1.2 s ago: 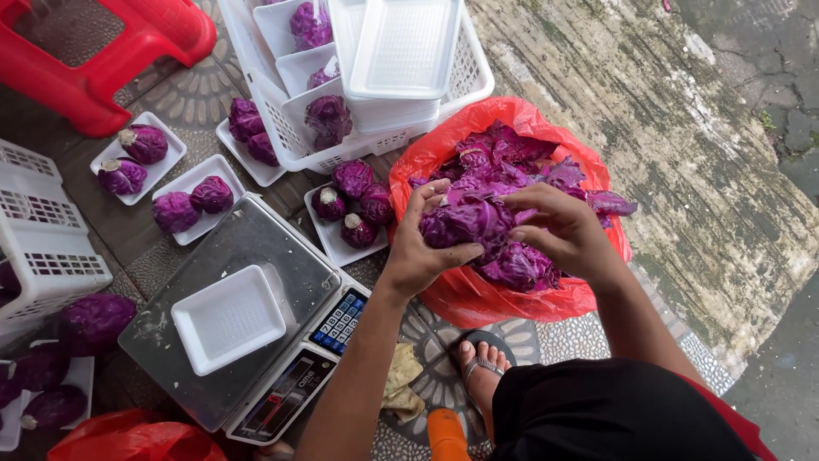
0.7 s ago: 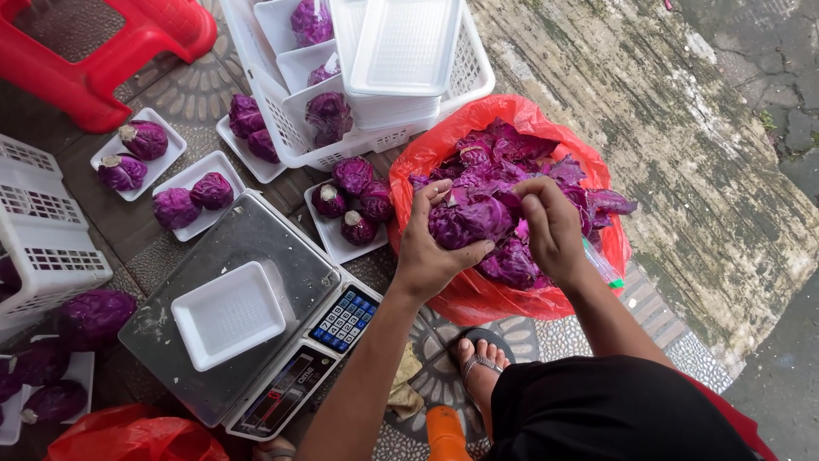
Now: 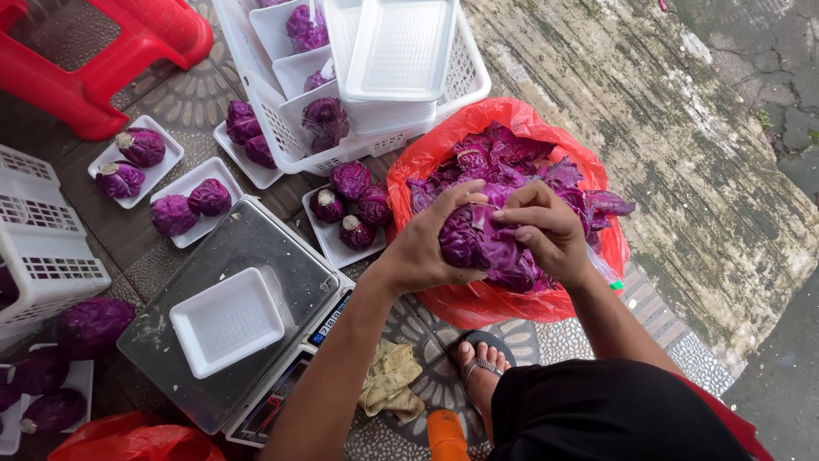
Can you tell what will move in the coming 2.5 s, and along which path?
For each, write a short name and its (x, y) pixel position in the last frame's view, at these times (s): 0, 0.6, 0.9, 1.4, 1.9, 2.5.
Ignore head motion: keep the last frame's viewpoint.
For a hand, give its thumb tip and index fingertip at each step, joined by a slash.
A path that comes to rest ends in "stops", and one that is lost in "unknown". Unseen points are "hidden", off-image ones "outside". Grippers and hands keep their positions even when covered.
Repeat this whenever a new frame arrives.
small purple cabbage head: (475, 238) (480, 257) (480, 252) (481, 256) (486, 243) (472, 239)
left hand: (484, 282)/(482, 185) (471, 298)/(493, 203) (473, 293)/(482, 192) (472, 292)/(486, 193) (479, 275)/(479, 174) (482, 279)/(467, 179)
right hand: (518, 229)/(496, 212) (503, 255)/(496, 235) (509, 229)/(484, 225) (493, 249)/(481, 227) (515, 188)/(498, 181) (516, 211)/(506, 201)

